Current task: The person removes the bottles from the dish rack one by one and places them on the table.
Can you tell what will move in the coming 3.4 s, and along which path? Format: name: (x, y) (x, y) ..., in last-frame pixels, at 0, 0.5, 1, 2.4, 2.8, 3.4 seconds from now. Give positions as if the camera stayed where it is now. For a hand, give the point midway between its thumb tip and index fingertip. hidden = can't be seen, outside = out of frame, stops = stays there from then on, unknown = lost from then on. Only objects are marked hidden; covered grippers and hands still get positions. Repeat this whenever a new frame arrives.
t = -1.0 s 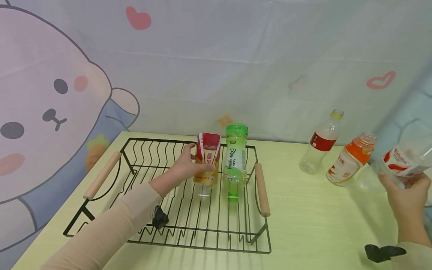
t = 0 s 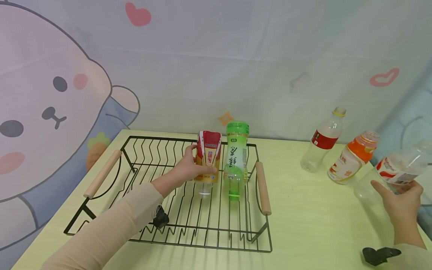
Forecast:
red and yellow iced tea bottle: (207, 162) (208, 161) (208, 161) (207, 147) (209, 145) (215, 144)
left hand: (205, 154) (206, 154) (205, 154) (204, 144) (205, 143) (211, 144)
right hand: (379, 176) (378, 178) (377, 178) (406, 168) (408, 153) (379, 140)

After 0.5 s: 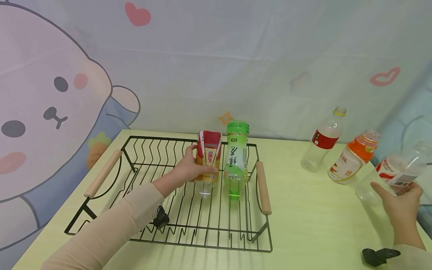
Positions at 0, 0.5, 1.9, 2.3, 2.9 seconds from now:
red and yellow iced tea bottle: (208, 161) (208, 161) (207, 147) (209, 145) (215, 144)
left hand: (206, 154) (205, 154) (204, 144) (206, 143) (211, 144)
right hand: (378, 178) (377, 178) (407, 168) (409, 153) (379, 140)

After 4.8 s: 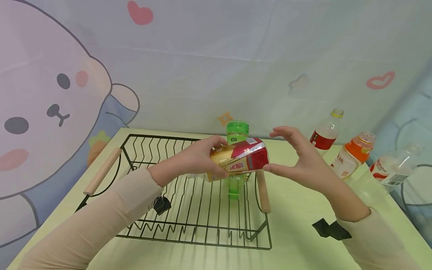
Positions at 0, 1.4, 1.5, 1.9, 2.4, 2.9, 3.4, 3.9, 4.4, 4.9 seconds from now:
red and yellow iced tea bottle: (231, 160) (233, 171) (234, 172) (233, 174) (233, 175) (235, 176) (236, 175) (242, 171) (256, 165) (279, 156)
left hand: (226, 159) (234, 166) (234, 167) (235, 169) (237, 169) (240, 170) (240, 168) (239, 163) (236, 161) (232, 159)
right hand: (264, 148) (242, 170) (242, 171) (242, 175) (242, 175) (245, 175) (245, 174) (249, 171) (261, 167) (281, 159)

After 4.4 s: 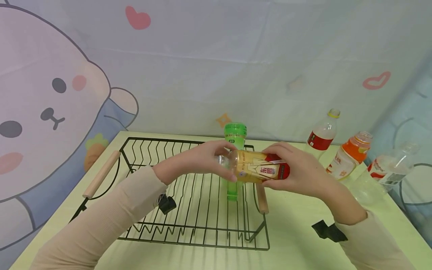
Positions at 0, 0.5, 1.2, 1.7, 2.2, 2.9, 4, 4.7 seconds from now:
red and yellow iced tea bottle: (254, 167) (276, 157) (303, 147) (306, 142) (302, 142) (299, 142) (290, 152) (288, 155)
green tea bottle: (234, 149) (234, 149) (234, 149) (234, 149) (234, 149) (234, 149) (234, 149) (234, 159)
left hand: (234, 163) (230, 160) (229, 159) (228, 153) (226, 153) (227, 152) stops
right hand: (259, 168) (278, 160) (302, 151) (304, 145) (299, 145) (297, 146) (288, 153) (287, 157)

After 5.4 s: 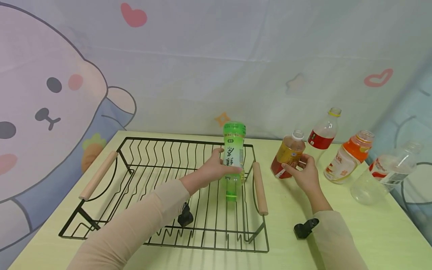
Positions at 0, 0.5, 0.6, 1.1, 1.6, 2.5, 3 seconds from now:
green tea bottle: (234, 160) (233, 160) (233, 160) (234, 159) (233, 156) (234, 149) (236, 147)
right hand: (287, 157) (287, 157) (287, 157) (291, 155) (302, 150) (302, 137) (291, 137)

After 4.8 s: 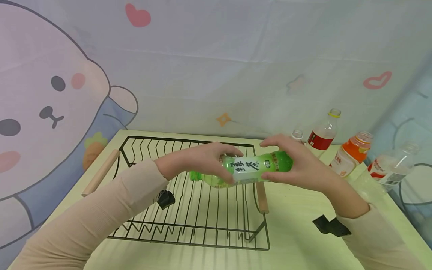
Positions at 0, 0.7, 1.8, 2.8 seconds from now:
green tea bottle: (243, 170) (242, 176) (243, 179) (255, 174)
left hand: (236, 168) (239, 174) (243, 177) (240, 167)
right hand: (258, 160) (252, 177) (250, 180) (261, 176)

